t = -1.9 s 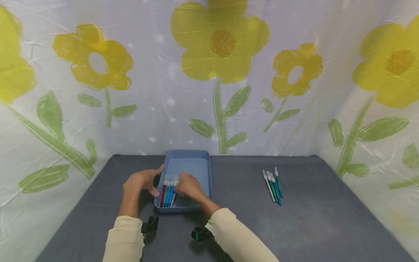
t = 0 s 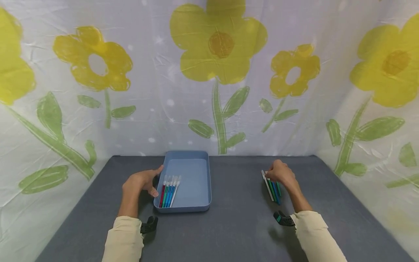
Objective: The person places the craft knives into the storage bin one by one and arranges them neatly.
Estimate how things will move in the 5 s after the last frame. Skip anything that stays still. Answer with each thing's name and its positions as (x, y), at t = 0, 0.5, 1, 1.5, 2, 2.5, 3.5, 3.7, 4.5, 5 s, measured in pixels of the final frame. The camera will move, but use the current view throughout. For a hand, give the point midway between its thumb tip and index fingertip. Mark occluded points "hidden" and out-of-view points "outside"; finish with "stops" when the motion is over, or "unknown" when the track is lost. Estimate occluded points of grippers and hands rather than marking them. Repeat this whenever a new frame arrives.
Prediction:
white craft knife: (268, 186) (268, 186) (267, 186) (265, 185) (251, 182) (225, 181) (184, 190) (183, 191) (177, 192) (178, 192)
right hand: (264, 177) (264, 183) (264, 184) (263, 182) (250, 179) (225, 178) (183, 184) (183, 185) (178, 190) (194, 182)

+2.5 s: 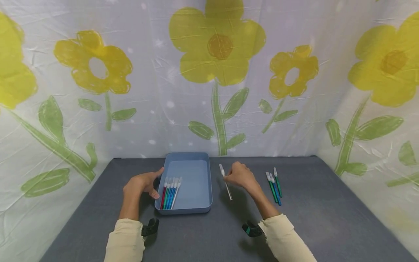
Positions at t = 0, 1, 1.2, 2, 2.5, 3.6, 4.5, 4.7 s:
white craft knife: (226, 182) (185, 191) (184, 192) (178, 193) stops
right hand: (225, 179) (184, 185) (184, 186) (179, 192) (195, 183) (271, 181) (268, 184) (265, 182)

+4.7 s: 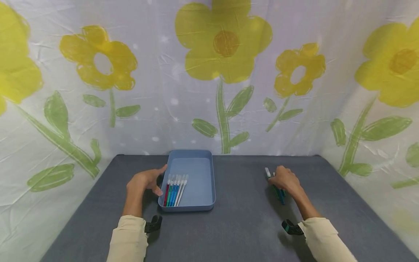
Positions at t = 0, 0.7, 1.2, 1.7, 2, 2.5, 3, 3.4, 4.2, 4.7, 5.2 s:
green craft knife: (273, 183) (243, 179) (212, 181) (196, 188) (188, 191) stops
right hand: (269, 181) (242, 179) (212, 180) (195, 184) (189, 188) (185, 190) (192, 187) (209, 177) (270, 182) (275, 187) (275, 186)

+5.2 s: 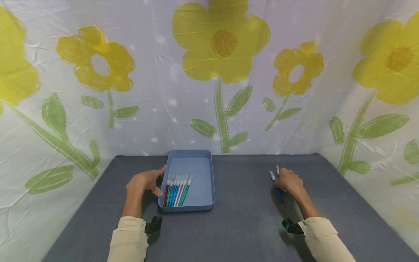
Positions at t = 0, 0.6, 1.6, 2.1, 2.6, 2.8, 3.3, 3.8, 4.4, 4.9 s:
blue craft knife: (277, 186) (268, 181) (221, 179) (199, 187) (192, 191) (188, 192) stops
right hand: (274, 185) (266, 179) (222, 178) (198, 184) (190, 191) (186, 191) (186, 190) (198, 182) (236, 177) (268, 177)

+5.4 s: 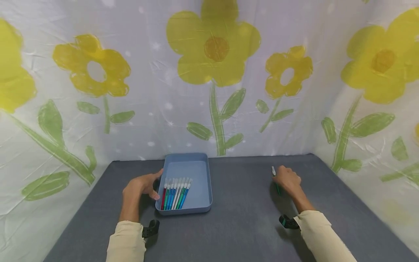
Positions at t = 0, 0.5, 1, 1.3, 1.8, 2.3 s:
green craft knife: (276, 180) (276, 181) (274, 180) (266, 177) (242, 177) (212, 187)
right hand: (274, 180) (274, 180) (272, 180) (263, 176) (241, 178) (211, 185)

